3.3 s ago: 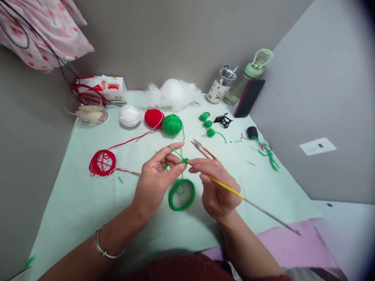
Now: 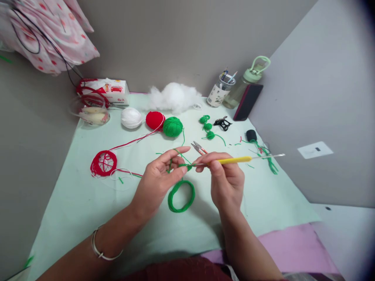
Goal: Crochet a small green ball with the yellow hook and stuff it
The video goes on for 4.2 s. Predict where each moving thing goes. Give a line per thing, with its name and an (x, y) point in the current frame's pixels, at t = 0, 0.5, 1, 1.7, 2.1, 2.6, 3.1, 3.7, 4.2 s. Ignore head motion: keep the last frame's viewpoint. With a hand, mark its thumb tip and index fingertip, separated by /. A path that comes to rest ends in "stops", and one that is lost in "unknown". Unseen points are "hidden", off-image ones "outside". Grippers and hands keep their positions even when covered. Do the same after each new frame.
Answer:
yellow-handled crochet hook: (233, 160) (209, 210) (208, 210) (218, 189) (228, 160) (215, 196) (226, 169) (227, 160) (217, 192)
right hand: (212, 160)/(202, 162) (193, 182)/(186, 177) (194, 178)/(186, 173) (198, 170)/(192, 164) (206, 159)/(198, 159) (196, 175)/(186, 170) (199, 165)/(190, 163) (205, 158)/(198, 158) (196, 173)/(186, 168)

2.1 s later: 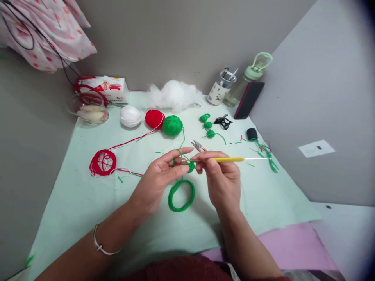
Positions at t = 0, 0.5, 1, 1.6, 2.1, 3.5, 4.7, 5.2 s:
yellow-handled crochet hook: (229, 159) (215, 196) (227, 169) (228, 160) (217, 192) (233, 157) (228, 161) (233, 159)
left hand: (192, 165)/(193, 150) (190, 164)/(187, 146) (193, 165)/(192, 147) (192, 166)/(195, 151) (189, 165)/(188, 147) (189, 166)/(191, 150) stops
right hand: (206, 158)/(198, 159) (196, 175)/(186, 170) (199, 164)/(190, 162) (205, 158)/(198, 158) (196, 172)/(186, 168) (214, 157)/(203, 160) (208, 160)/(199, 160) (211, 160)/(200, 161)

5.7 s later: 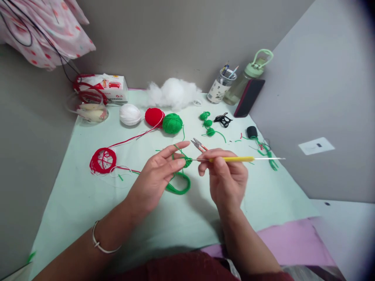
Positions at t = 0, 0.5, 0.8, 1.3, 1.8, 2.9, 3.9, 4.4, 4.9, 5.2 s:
yellow-handled crochet hook: (236, 159) (238, 161) (226, 159) (230, 173) (226, 160) (234, 159) (239, 164) (226, 175) (224, 161) (218, 150)
small green crochet piece: (186, 162) (184, 158) (190, 164) (184, 163) (189, 164) (184, 163) (185, 162) (189, 166) (189, 165) (183, 169)
left hand: (188, 159)/(191, 145) (186, 157)/(191, 149) (194, 165)/(195, 150) (190, 163)/(190, 146) (193, 162)/(190, 144) (188, 162)/(191, 148) (188, 158)/(191, 145) (189, 159)/(194, 151) (192, 164)/(191, 141) (185, 167)/(197, 150)
right hand: (213, 159)/(202, 158) (208, 158)/(202, 154) (204, 156)/(196, 157) (200, 166)/(192, 161) (205, 158)/(195, 157) (213, 158)/(201, 158) (213, 161)/(201, 159) (202, 164)/(194, 159) (204, 159)/(195, 157) (211, 148)/(200, 155)

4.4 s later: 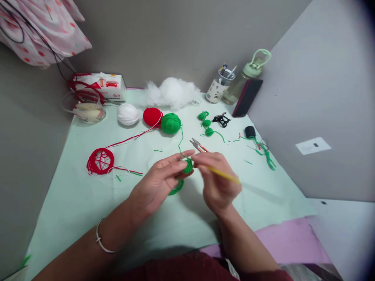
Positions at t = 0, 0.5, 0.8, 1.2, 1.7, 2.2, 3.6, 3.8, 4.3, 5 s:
yellow-handled crochet hook: (224, 175) (223, 161) (217, 150) (224, 154) (231, 152) (224, 187) (227, 172) (225, 156) (229, 151) (232, 158)
left hand: (188, 159)/(193, 151) (190, 164)/(189, 141) (183, 167)/(195, 150) (191, 165)/(190, 148) (187, 163)/(189, 148) (190, 166)/(188, 147) (187, 159)/(192, 149) (188, 161)/(191, 146) (187, 163)/(189, 146) (188, 160)/(189, 143)
right hand: (200, 164)/(192, 159) (202, 159)/(194, 157) (209, 148)/(199, 155) (205, 153)/(197, 154) (215, 152)/(203, 155) (196, 173)/(188, 161) (202, 164)/(194, 159) (209, 155)/(198, 156) (213, 152)/(202, 156) (211, 158)/(198, 158)

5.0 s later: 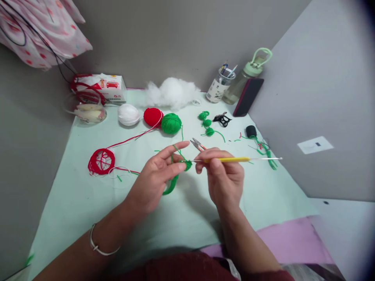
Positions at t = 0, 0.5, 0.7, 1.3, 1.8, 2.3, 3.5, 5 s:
yellow-handled crochet hook: (232, 159) (242, 158) (220, 159) (218, 187) (224, 163) (222, 156) (263, 150) (233, 153)
small green crochet piece: (186, 165) (182, 159) (188, 167) (183, 163) (187, 165) (188, 166) (267, 204) (188, 166)
ring-shaped coil of green yarn: (168, 183) (168, 183) (168, 183) (168, 183) (168, 183) (168, 183) (86, 156) (100, 161)
left hand: (188, 161)/(189, 144) (184, 159)/(190, 149) (191, 164)/(194, 150) (189, 163)/(186, 145) (191, 163)/(190, 146) (189, 163)/(192, 150) (93, 128)/(87, 115) (191, 164)/(187, 140)
right hand: (211, 159)/(199, 159) (213, 157)/(203, 155) (203, 157)/(195, 158) (195, 170)/(186, 164) (199, 161)/(189, 159) (207, 155)/(197, 155) (274, 173)/(273, 184) (220, 151)/(207, 158)

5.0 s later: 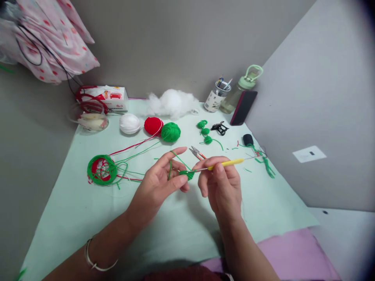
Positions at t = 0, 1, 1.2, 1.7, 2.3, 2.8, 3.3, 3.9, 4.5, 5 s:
yellow-handled crochet hook: (229, 163) (236, 173) (227, 178) (222, 169) (231, 168) (233, 168) (233, 175) (223, 165) (225, 167) (224, 170)
left hand: (189, 173)/(186, 149) (189, 171)/(187, 151) (195, 176)/(190, 153) (189, 171)/(191, 155) (189, 168)/(184, 167) (187, 167)/(183, 169) (185, 167)/(183, 170) (193, 174)/(187, 163) (192, 179)/(184, 147) (194, 181)/(187, 149)
right hand: (217, 161)/(205, 167) (213, 171)/(201, 171) (200, 174)/(192, 170) (207, 168)/(198, 167) (213, 164)/(204, 164) (214, 165)/(205, 166) (210, 171)/(200, 171) (208, 164)/(198, 166) (209, 166)/(200, 167) (205, 170)/(197, 169)

